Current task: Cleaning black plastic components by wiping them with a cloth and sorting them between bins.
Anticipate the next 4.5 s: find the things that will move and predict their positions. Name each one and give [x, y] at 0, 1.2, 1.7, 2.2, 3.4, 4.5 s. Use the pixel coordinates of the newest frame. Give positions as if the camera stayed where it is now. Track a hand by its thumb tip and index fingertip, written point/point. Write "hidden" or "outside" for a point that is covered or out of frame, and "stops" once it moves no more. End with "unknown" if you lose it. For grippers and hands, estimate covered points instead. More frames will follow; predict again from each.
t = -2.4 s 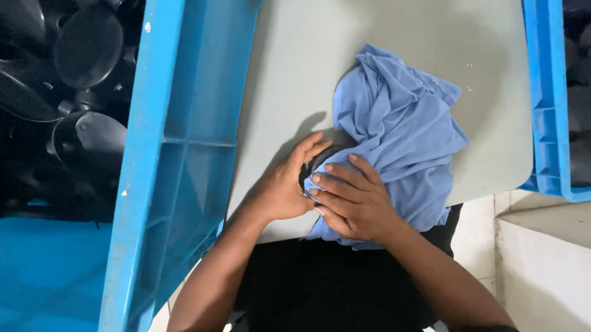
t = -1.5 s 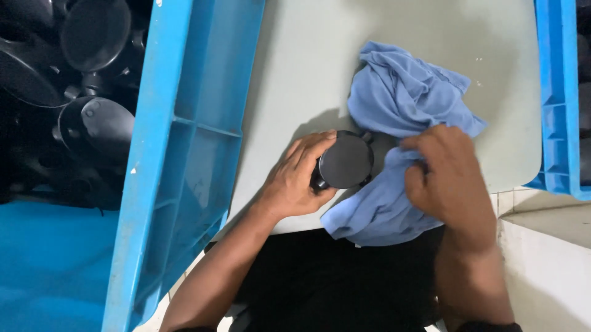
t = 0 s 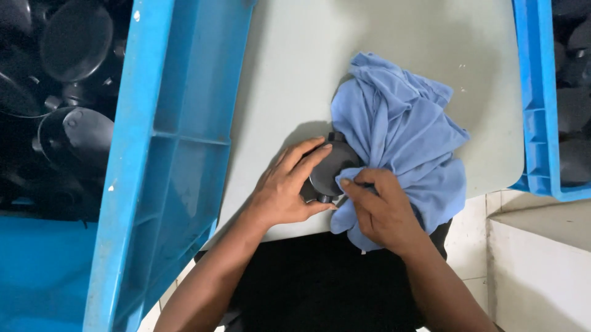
left hand: [332, 201]/[331, 148] [329, 195]/[331, 155] [329, 188]/[326, 164] [338, 203]/[329, 183] [342, 198]/[328, 184] [338, 209]/[334, 189]
right hand: [354, 192]/[343, 178] [362, 156]/[358, 147] [350, 180]/[345, 173] [351, 153]/[350, 148] [334, 205]/[332, 182] [353, 185]/[334, 175]

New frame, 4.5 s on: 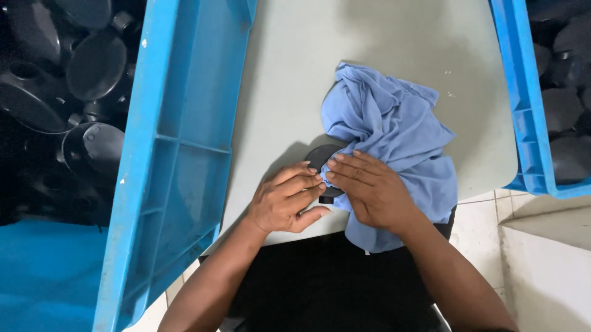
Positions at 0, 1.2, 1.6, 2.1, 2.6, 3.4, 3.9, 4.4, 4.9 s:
blue cloth: [390, 149] [389, 149] [389, 149] [390, 150] [394, 146] [368, 165] stops
round black plastic junction box: [327, 170] [324, 170] [327, 173] [329, 171] [317, 171] [318, 175] [339, 166] [414, 148] [537, 136]
left hand: [330, 208]/[326, 190] [329, 199]/[322, 159] [328, 198]/[321, 158] [331, 197]/[324, 160] [311, 197]/[299, 166] [286, 193]/[261, 158] [334, 229]/[306, 148] [418, 203]/[413, 114] [555, 160]/outside
right hand: [344, 185]/[326, 177] [331, 210]/[318, 190] [331, 196]/[329, 169] [344, 217]/[335, 203] [349, 189]/[344, 153] [311, 221]/[312, 153] [347, 216]/[337, 143] [432, 195]/[450, 118] [559, 168]/outside

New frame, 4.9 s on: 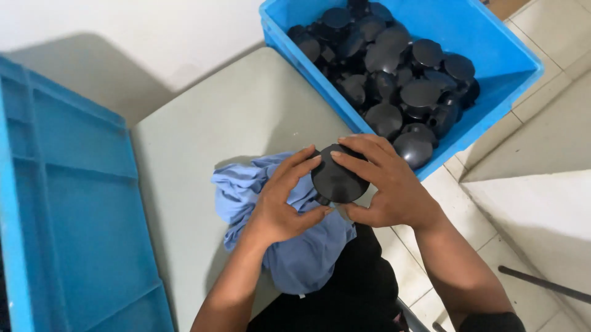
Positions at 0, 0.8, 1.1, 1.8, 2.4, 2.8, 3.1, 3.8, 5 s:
round black plastic junction box: [340, 174] [407, 112] [378, 82] [338, 72] [333, 56] [333, 60] [333, 60] [333, 60] hidden
left hand: [328, 206]/[320, 158] [396, 116]/[411, 83] [367, 81]/[374, 42] [327, 63]/[331, 37] [340, 52]/[338, 32] [339, 56]/[334, 34] [342, 58]/[333, 37] [328, 99]/[328, 70] outside
right hand: [344, 202]/[333, 157] [400, 114]/[417, 80] [374, 90]/[384, 49] [338, 80]/[338, 44] [344, 64]/[345, 32] [345, 63]/[345, 33] [348, 59]/[345, 30] [349, 93]/[341, 52] outside

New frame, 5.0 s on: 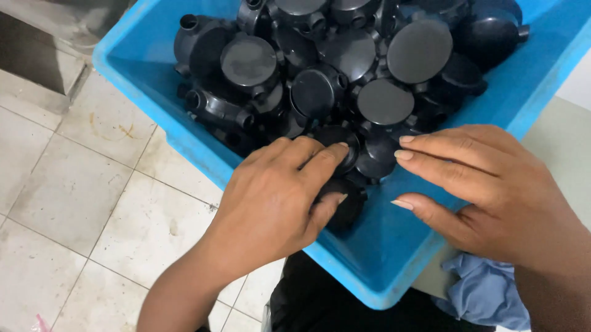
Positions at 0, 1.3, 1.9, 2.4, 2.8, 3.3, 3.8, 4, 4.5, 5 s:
blue cloth: [485, 290] [485, 290] [485, 290] [485, 290] [485, 290] [485, 290] [485, 290] [485, 290] [517, 259] [501, 268]
round black plastic junction box: hidden [385, 121] [392, 118] [412, 100] [463, 125] outside [515, 287] [474, 264] [463, 241] [462, 239]
left hand: [338, 197]/[342, 149] [381, 129]/[374, 112] [394, 57]/[370, 88] [379, 140]/[441, 21] [400, 184]/[478, 42] outside [501, 321]/[519, 254] [466, 291]/[476, 237] [455, 262]/[462, 216] [460, 262]/[462, 213]
right hand: [403, 209]/[397, 159] [403, 174]/[394, 114] [409, 178]/[403, 80] [412, 150]/[432, 53] [462, 171]/[492, 63] outside [501, 315]/[541, 264] [471, 291]/[493, 244] [487, 236]/[503, 214] [490, 271]/[496, 266]

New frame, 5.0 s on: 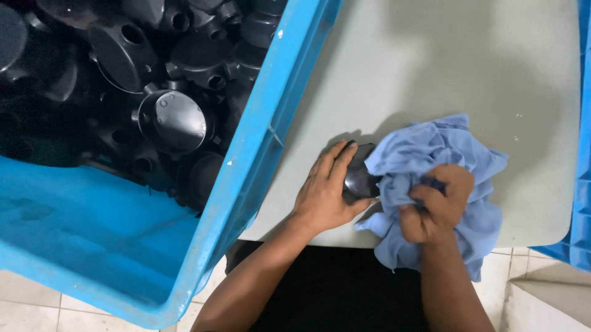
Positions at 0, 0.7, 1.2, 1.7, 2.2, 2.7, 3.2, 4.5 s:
blue cloth: [434, 189] [442, 195] stops
left hand: [372, 199]/[355, 144] [369, 199]/[365, 151] [368, 209]/[374, 148] [364, 202]/[370, 144] [364, 208]/[365, 149] [367, 195]/[363, 139] [361, 208]/[374, 146] [359, 205]/[365, 165]
right hand: [404, 199]/[410, 191] [364, 192]/[367, 162] [390, 171]/[378, 157] [386, 171]/[385, 147] [380, 195]/[378, 177] [370, 173]/[376, 139] [382, 181]/[383, 186] [378, 179]/[385, 158]

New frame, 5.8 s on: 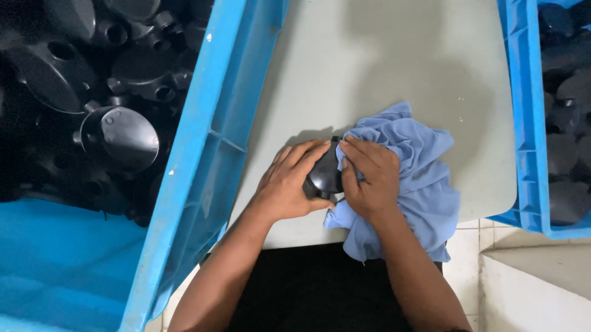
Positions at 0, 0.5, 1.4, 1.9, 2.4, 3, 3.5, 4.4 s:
left hand: [328, 205]/[330, 143] [329, 204]/[328, 139] [330, 203]/[328, 141] [334, 203]/[326, 151] [328, 208]/[332, 152] [327, 209]/[336, 154] [328, 208]/[334, 152] [329, 205]/[328, 153]
right hand: [348, 158]/[340, 144] [334, 202]/[319, 195] [340, 172]/[329, 159] [353, 189]/[342, 185] [342, 181]/[330, 166] [354, 171]/[347, 161] [355, 183]/[348, 187] [343, 184]/[339, 161]

